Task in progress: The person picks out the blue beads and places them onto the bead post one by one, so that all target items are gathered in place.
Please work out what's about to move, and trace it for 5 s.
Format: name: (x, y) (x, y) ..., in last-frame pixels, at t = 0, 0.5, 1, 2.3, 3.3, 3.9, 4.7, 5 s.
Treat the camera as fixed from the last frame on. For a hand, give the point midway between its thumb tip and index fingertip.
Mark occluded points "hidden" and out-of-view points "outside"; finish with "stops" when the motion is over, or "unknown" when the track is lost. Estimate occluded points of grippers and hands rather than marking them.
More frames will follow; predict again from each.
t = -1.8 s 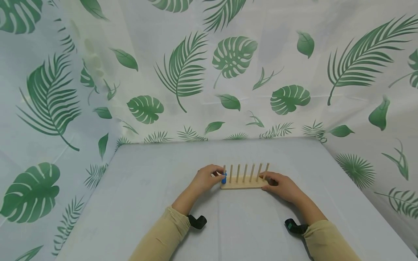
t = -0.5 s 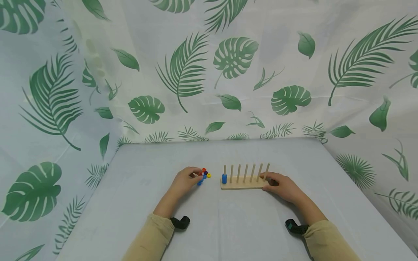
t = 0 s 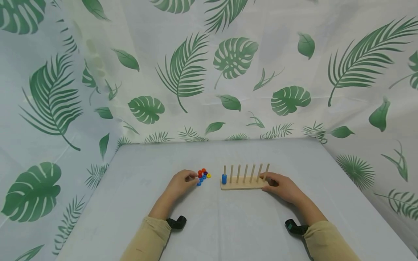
blue bead: (199, 184) (199, 184) (198, 183) (197, 174) (207, 164) (220, 164) (224, 165) (225, 167)
left hand: (205, 178) (206, 183) (206, 183) (205, 174) (216, 165) (228, 165) (233, 166) (233, 168)

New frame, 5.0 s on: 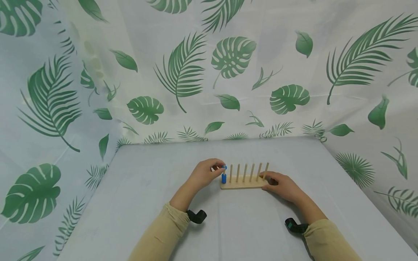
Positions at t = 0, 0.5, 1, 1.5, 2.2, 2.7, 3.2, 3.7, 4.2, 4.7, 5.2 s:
blue bead: (201, 180) (201, 180) (201, 180) (201, 180) (201, 180) (201, 180) (201, 180) (201, 179) (199, 176) (204, 171) (215, 165)
left hand: (232, 168) (232, 172) (232, 174) (222, 173) (208, 177) (209, 179) (209, 179) (209, 180) (207, 177) (213, 172) (223, 166)

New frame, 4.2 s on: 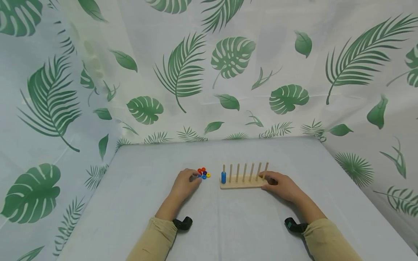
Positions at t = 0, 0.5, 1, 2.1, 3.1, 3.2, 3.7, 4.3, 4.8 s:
blue bead: (199, 176) (204, 171) (214, 165) (224, 168) stops
left hand: (207, 177) (213, 171) (222, 166) (232, 168) (224, 173) (221, 174) (211, 177) stops

